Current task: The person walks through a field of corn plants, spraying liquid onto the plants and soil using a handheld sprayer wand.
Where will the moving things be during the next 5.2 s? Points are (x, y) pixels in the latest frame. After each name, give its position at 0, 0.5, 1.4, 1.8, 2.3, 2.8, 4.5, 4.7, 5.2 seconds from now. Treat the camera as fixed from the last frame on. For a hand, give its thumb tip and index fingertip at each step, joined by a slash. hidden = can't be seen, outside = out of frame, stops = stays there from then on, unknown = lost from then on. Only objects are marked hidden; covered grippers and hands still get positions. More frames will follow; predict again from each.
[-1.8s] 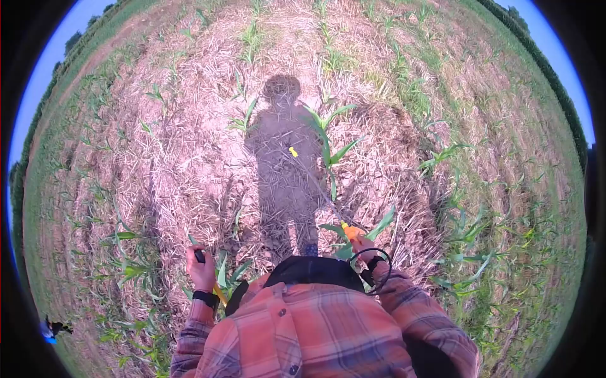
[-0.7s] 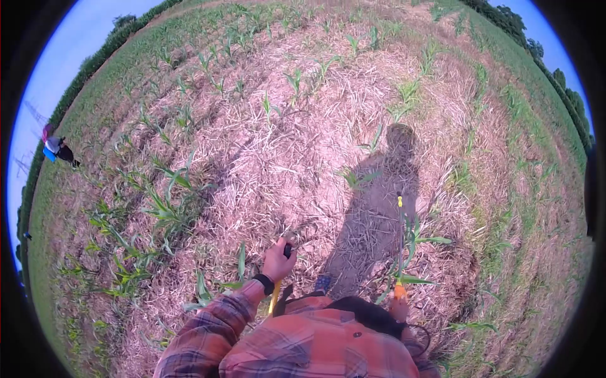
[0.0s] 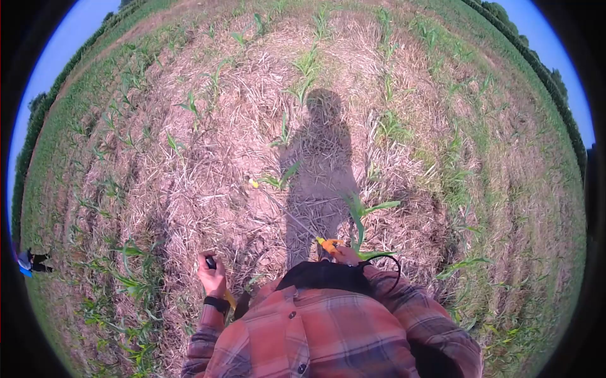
sprayer wand with yellow-orange handle: (297, 222) (411, 200) (349, 134) (284, 129) (340, 104) (430, 121) (338, 56) (362, 54) (424, 68)
yellow pump lever with black grip: (223, 286) (263, 227) (257, 153) (231, 113) (271, 110) (311, 80) (306, 36) (316, 29) outside
left hand: (218, 260)/(214, 256) (266, 199)/(263, 194) (264, 133)/(260, 128) (237, 103)/(233, 98) (277, 98)/(274, 94) (316, 72)/(314, 68) (307, 31)/(305, 29) (317, 24)/(315, 23) outside
right hand: (330, 254)/(335, 256) (407, 232)/(403, 239) (366, 166)/(366, 172) (332, 147)/(335, 149) (361, 133)/(363, 139) (424, 136)/(420, 140) (361, 70)/(361, 73) (374, 66)/(375, 71) (417, 76)/(415, 77)

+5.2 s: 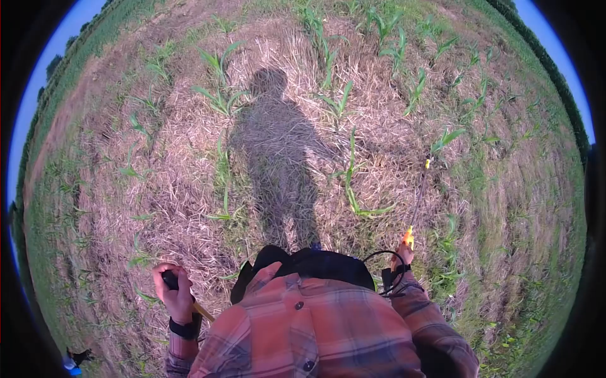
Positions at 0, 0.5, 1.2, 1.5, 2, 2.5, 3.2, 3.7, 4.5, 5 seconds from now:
sprayer wand with yellow-orange handle: (417, 210) (353, 160) (231, 152) (270, 103) (372, 76) (355, 61) (219, 64) (234, 40) outside (257, 7)
yellow pump lever with black grip: (192, 303) (212, 216) (158, 182) (193, 141) (217, 103) (217, 91) (169, 72) (181, 80) (184, 36) (194, 57)
left hand: (179, 270)/(172, 266) (214, 192)/(210, 187) (161, 160)/(155, 157) (194, 122)/(191, 119) (218, 88)/(216, 83) (219, 77)/(215, 76) (168, 67)/(164, 66) (177, 75)/(174, 74) (178, 36)/(173, 38) (180, 58)/(176, 60)
right hand: (404, 240)/(400, 244) (359, 201)/(357, 210) (285, 161)/(289, 162) (303, 129)/(308, 132) (372, 102)/(370, 107) (357, 81)/(355, 86) (257, 57)/(261, 60) (259, 45)/(263, 48) (313, 5)/(312, 8) (265, 14)/(268, 17)

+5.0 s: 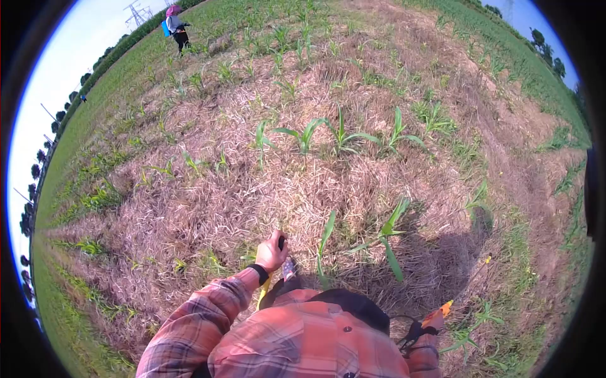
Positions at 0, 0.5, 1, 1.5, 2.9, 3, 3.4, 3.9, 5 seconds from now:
sprayer wand with yellow-orange handle: (461, 292) (359, 201) (261, 203) (341, 177) (292, 129) (273, 131) (217, 180) (213, 191) (193, 250)
yellow pump lever with black grip: (268, 277) (233, 263) (199, 244) (209, 231) (191, 226) (191, 227) (181, 237) (207, 254) (227, 341)
left hand: (286, 244)/(283, 237) (241, 230)/(237, 225) (205, 220)/(199, 214) (216, 203)/(213, 198) (182, 204)/(177, 204) (181, 207)/(176, 208) (168, 225)/(163, 228) (190, 244)/(184, 246) (204, 336)/(201, 339)
right hand: (443, 309)/(436, 314) (367, 241)/(367, 247) (301, 236)/(304, 236) (345, 213)/(344, 219) (302, 150)/(303, 156) (285, 149)/(288, 155) (254, 177)/(259, 179) (250, 183)/(254, 184) (227, 237)/(235, 235)

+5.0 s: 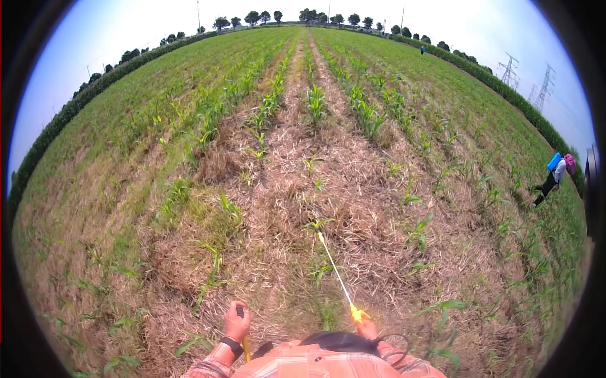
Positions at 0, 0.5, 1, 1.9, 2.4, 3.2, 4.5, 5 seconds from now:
sprayer wand with yellow-orange handle: (341, 281) (332, 285) (419, 281) (448, 280) (383, 249) (366, 253) (174, 286) (186, 215)
yellow pump lever with black grip: (244, 336) (260, 324) (317, 305) (354, 288) (335, 292) (269, 332) (162, 345) (144, 325)
left hand: (247, 310)/(242, 306) (263, 304)/(260, 299) (322, 283)/(321, 277) (361, 267)/(359, 261) (338, 270)/(335, 266) (261, 308)/(257, 305) (150, 333)/(146, 333) (136, 314)/(132, 313)
right hand: (356, 322)/(357, 328) (356, 322)/(357, 324) (416, 312)/(414, 317) (437, 309)/(435, 312) (403, 285)/(403, 293) (380, 283)/(380, 289) (211, 280)/(215, 281) (203, 233)/(207, 236)

